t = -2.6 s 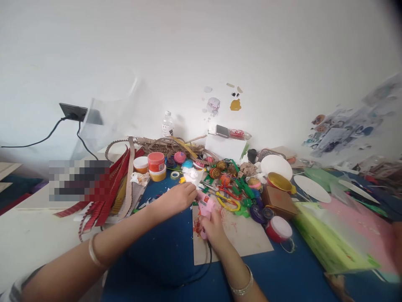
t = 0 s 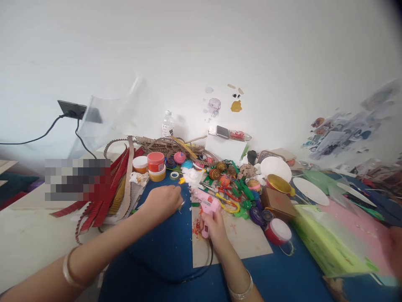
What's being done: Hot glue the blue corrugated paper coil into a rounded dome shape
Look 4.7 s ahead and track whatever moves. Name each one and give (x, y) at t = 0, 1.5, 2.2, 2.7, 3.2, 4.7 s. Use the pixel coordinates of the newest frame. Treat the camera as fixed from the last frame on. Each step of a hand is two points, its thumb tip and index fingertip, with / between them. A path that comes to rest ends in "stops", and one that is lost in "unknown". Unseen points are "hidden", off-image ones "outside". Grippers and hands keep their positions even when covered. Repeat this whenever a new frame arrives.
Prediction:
pink hot glue gun: (209, 204) (217, 198) (217, 198) (217, 199) (218, 199) (213, 201)
left hand: (178, 195)/(175, 199) (177, 201)/(182, 201) (177, 206)/(186, 196) (177, 197)/(172, 199) (173, 197)/(169, 199) (192, 191)/(191, 190)
right hand: (202, 214)/(202, 214) (209, 218)/(209, 208) (209, 218)/(208, 207) (209, 218)/(209, 210) (209, 217)/(209, 209) (207, 220)/(205, 214)

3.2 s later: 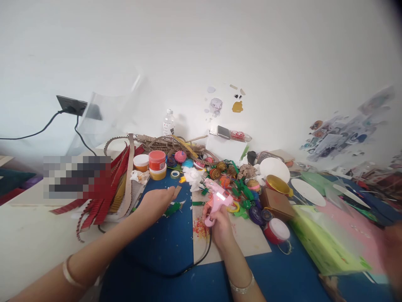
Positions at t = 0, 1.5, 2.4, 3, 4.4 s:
pink hot glue gun: (219, 198) (215, 201) (214, 204) (218, 199) (206, 195)
left hand: (175, 196)/(170, 198) (194, 190)/(193, 189) (200, 198)/(203, 194) (170, 188)/(175, 194) (208, 213)/(202, 203)
right hand: (211, 216)/(211, 208) (209, 219)/(207, 213) (208, 222)/(206, 220) (213, 216)/(214, 210) (263, 221)/(259, 218)

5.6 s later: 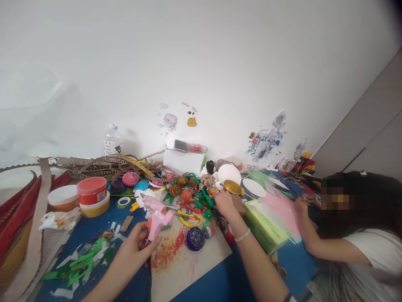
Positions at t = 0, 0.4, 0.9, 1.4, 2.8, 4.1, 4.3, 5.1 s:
pink hot glue gun: (157, 216) (157, 218) (165, 226) (165, 228) (161, 228) (174, 197) (175, 202) (160, 215)
blue corrugated paper coil: hidden (217, 199) (172, 242) (170, 243) (162, 245) (135, 208) (124, 206) (106, 223)
left hand: (163, 235)/(154, 227) (161, 240)/(155, 233) (166, 246)/(158, 237) (164, 246)/(155, 235) (162, 245)/(154, 236) (131, 205)/(138, 199) (123, 204)/(128, 196) (103, 219)/(110, 219)
right hand: (211, 198)/(211, 192) (217, 204)/(216, 195) (170, 252)/(178, 233) (170, 249)/(176, 230) (165, 249)/(166, 229) (181, 195)/(165, 201) (174, 203)/(167, 208) (152, 217)/(148, 227)

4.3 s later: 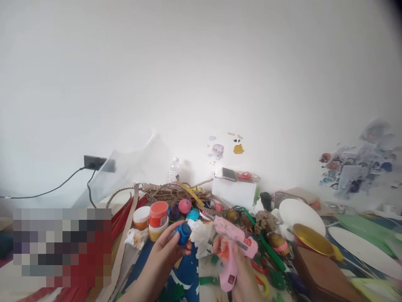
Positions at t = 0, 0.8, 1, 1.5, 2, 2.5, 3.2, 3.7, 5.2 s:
pink hot glue gun: (234, 242) (216, 256) (215, 260) (215, 267) (216, 266) (210, 259) (210, 255) (212, 253) hidden
blue corrugated paper coil: (183, 233) (168, 248) (169, 252) (167, 250) (166, 248) (165, 249) (167, 244) (168, 247) (173, 261)
left hand: (183, 231)/(186, 222) (167, 243)/(171, 244) (165, 244)/(169, 245) (164, 251)/(171, 239) (162, 254)/(168, 239) (164, 246)/(168, 243) (163, 240)/(172, 234) (164, 239)/(170, 242) (170, 251)/(177, 246)
right hand: (233, 243)/(224, 249) (208, 255)/(203, 269) (207, 260)/(203, 281) (206, 271)/(204, 265) (204, 271)/(204, 270) (204, 257)/(205, 284) (204, 253)/(205, 280) (204, 249)/(205, 272) unknown

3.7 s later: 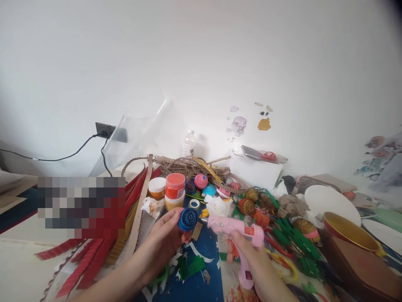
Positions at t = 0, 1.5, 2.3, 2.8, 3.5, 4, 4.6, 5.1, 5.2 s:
pink hot glue gun: (240, 232) hidden hidden (238, 255) (237, 248) (237, 246) (237, 245) (237, 240) (237, 240)
blue corrugated paper coil: (188, 221) (194, 236) (188, 238) (188, 239) (189, 237) (189, 238) (189, 237) (192, 227) (193, 226)
left hand: (183, 212)/(189, 215) (191, 226)/(197, 220) (189, 221)/(194, 226) (190, 221)/(197, 227) (189, 220)/(185, 229) (188, 219)/(188, 230) (188, 218)/(188, 230) (194, 225)/(191, 219) (195, 227)/(191, 214)

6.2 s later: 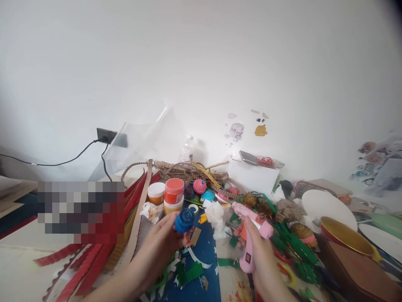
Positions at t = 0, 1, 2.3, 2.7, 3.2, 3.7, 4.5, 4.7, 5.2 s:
pink hot glue gun: (252, 226) (245, 226) (241, 226) (242, 238) (237, 249) (233, 248) (239, 235) (234, 242) (231, 240)
blue corrugated paper coil: (185, 221) (191, 232) (189, 220) (185, 222) (186, 226) (187, 227) (203, 244) (204, 250) (205, 247)
left hand: (183, 213)/(189, 222) (189, 223)/(191, 221) (184, 219)/(188, 214) (180, 216)/(194, 217) (180, 215)/(194, 213) (183, 219)/(191, 212) (198, 234)/(201, 234) (201, 238)/(200, 245) (206, 264)/(206, 240)
right hand: (244, 216)/(240, 228) (232, 226)/(233, 227) (229, 230)/(228, 235) (230, 244)/(224, 257) (223, 255)/(220, 266) (218, 255)/(214, 253) (216, 251)/(218, 233) (213, 260)/(213, 235) (212, 260)/(214, 230)

